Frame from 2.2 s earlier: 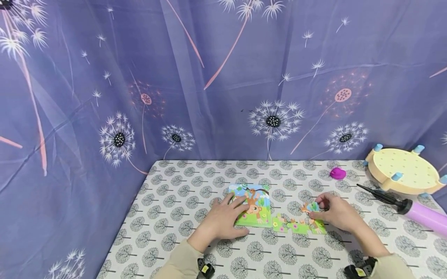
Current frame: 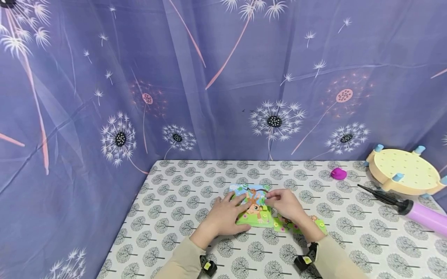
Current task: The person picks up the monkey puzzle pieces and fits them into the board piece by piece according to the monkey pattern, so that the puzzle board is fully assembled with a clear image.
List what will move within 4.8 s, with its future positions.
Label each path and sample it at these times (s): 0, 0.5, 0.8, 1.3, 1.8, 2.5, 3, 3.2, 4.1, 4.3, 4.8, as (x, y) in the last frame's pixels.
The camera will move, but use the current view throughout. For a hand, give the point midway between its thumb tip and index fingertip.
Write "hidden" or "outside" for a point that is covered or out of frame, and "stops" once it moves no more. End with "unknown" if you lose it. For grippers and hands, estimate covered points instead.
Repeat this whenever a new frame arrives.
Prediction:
green flower corner puzzle piece: (281, 225) (281, 225) (281, 225) (281, 224) (281, 224) (281, 224) (280, 223) (276, 221) (236, 212) stops
right hand: (267, 201) (269, 201) (272, 203) (282, 218) (283, 226) (281, 224) (282, 218) (280, 215) (245, 210) (242, 210) (241, 210)

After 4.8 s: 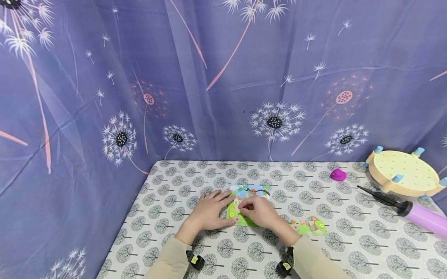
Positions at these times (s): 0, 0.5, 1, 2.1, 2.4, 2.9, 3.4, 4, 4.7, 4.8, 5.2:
green puzzle piece with pink flower and monkey chin: (300, 227) (300, 227) (300, 227) (299, 228) (299, 227) (299, 227) (298, 222) (269, 216) (248, 215) stops
right hand: (241, 211) (254, 207) (292, 211) (303, 230) (304, 230) (305, 228) (306, 221) (276, 215) (255, 213) stops

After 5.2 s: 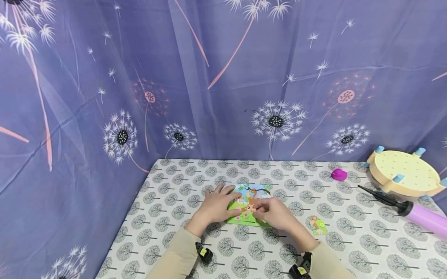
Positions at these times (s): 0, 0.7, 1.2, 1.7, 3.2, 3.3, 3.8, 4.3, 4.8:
green corner puzzle piece with monkey arm: (318, 226) (317, 226) (317, 226) (318, 226) (301, 219) (297, 218) (272, 215) (264, 214) (263, 215)
right hand: (255, 212) (283, 208) (312, 218) (320, 228) (306, 216) (302, 216) (279, 212) (270, 212) (268, 212)

